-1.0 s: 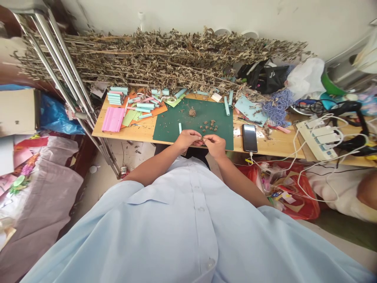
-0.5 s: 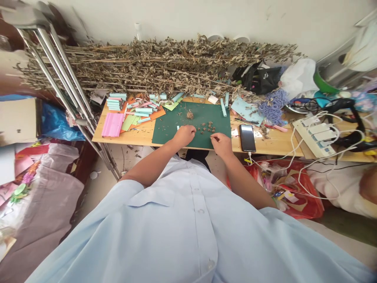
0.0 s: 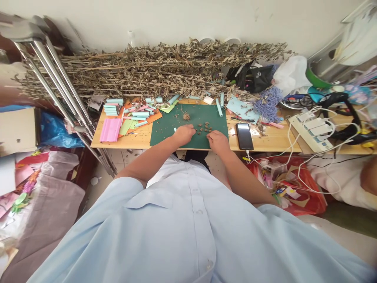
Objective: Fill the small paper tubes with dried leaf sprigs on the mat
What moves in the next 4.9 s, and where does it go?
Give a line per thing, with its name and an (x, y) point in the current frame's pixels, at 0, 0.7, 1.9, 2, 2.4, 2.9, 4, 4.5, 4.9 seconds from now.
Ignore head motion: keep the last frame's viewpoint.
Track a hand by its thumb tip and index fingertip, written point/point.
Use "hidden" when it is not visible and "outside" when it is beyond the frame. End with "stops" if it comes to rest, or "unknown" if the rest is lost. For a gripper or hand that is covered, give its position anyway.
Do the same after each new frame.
left hand: (191, 134)/(192, 136) (186, 132)/(191, 130) (168, 133)/(172, 131) (170, 134)/(173, 132) (172, 135)/(176, 135) stops

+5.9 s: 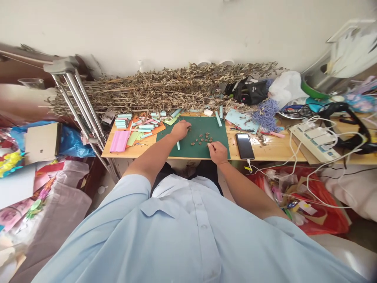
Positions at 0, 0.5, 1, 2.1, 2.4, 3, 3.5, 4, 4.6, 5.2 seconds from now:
large brown clump of dried leaves: (188, 138) (189, 150) (190, 152) (195, 154) (191, 155) (178, 149) (168, 144) stops
left hand: (186, 129)/(191, 127) (190, 149)/(189, 145) (193, 153)/(192, 150) (194, 154)/(194, 150) (193, 155)/(192, 152) (174, 145)/(176, 141) (194, 150)/(195, 146) (200, 149)/(199, 148) stops
right hand: (210, 144)/(208, 148) (211, 143)/(211, 147) (196, 153)/(194, 145) (198, 149)/(199, 148) (207, 146)/(208, 145) (205, 151)/(204, 151) (200, 150)/(199, 149) (200, 152)/(198, 151) stops

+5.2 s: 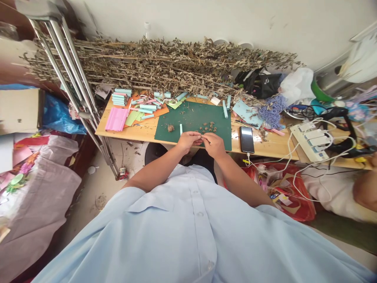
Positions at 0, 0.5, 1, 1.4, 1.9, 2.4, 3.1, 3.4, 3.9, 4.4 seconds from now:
large brown clump of dried leaves: (171, 127) (171, 127) (171, 127) (171, 127) (171, 127) (171, 127) (171, 127) (171, 127) (178, 131) (187, 134)
left hand: (203, 136)/(201, 135) (203, 138)/(201, 136) (203, 140)/(202, 139) (201, 142)/(202, 140) (200, 140)/(200, 140) (196, 140)/(201, 142) (199, 138)/(203, 140) (198, 141)/(203, 138) (174, 132)/(173, 122) (190, 136)/(188, 130)
right hand: (204, 137)/(199, 137) (203, 138)/(200, 139) (204, 141)/(200, 141) (203, 142)/(201, 142) (207, 138)/(208, 138) (207, 137)/(204, 137) (211, 139)/(208, 135) (214, 143)/(211, 139) (212, 144)/(208, 141) (199, 139)/(197, 135)

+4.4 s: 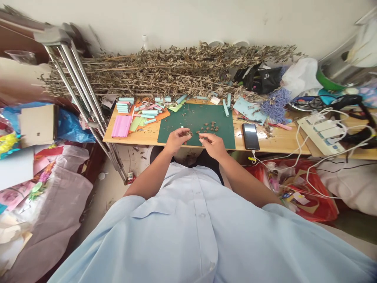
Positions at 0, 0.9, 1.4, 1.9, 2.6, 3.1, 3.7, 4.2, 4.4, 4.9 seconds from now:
large brown clump of dried leaves: (188, 135) (199, 141) stops
left hand: (191, 136)/(190, 131) (202, 145)/(201, 138) (202, 146)/(201, 141) (204, 144)/(201, 140) (203, 146)/(201, 142) (204, 147)/(201, 143) (204, 142)/(202, 140) stops
right hand: (201, 139)/(198, 136) (202, 142)/(200, 140) (203, 145)/(202, 145) (202, 142)/(203, 143) (221, 133)/(222, 134) (226, 134)/(222, 131) (203, 148)/(203, 141) (205, 146)/(200, 144) stops

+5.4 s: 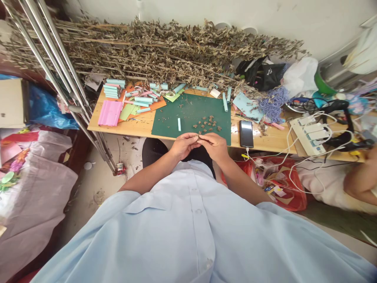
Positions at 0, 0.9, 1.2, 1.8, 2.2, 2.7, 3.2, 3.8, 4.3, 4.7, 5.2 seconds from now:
right hand: (199, 140)/(198, 137) (198, 141)/(197, 138) (200, 140)/(196, 141) (202, 140)/(202, 138) (213, 131)/(215, 130) (222, 122)/(219, 122) (221, 126)/(217, 123) (219, 122)/(218, 121) (220, 122)/(218, 123) (223, 123)/(218, 122) (227, 124)/(224, 122)

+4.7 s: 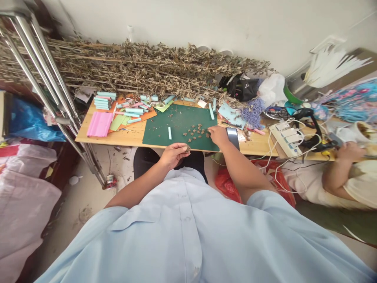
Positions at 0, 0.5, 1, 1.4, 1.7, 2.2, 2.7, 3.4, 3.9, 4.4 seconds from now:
large brown clump of dried leaves: (187, 149) (185, 148) hidden hidden hidden (154, 128) stops
left hand: (188, 147)/(187, 146) (185, 146)/(184, 144) (157, 131)/(158, 128) (155, 131)/(158, 126) (158, 129)/(157, 121) (189, 143)/(190, 139) (203, 141)/(201, 140) (201, 144)/(199, 142) stops
right hand: (211, 131)/(207, 131) (214, 132)/(212, 130) (210, 138)/(209, 137) (209, 137)/(209, 136) (207, 137)/(207, 135) (208, 136)/(207, 136) (203, 143)/(200, 143) (200, 146)/(198, 142) (201, 144)/(200, 143) (200, 147)/(198, 145)

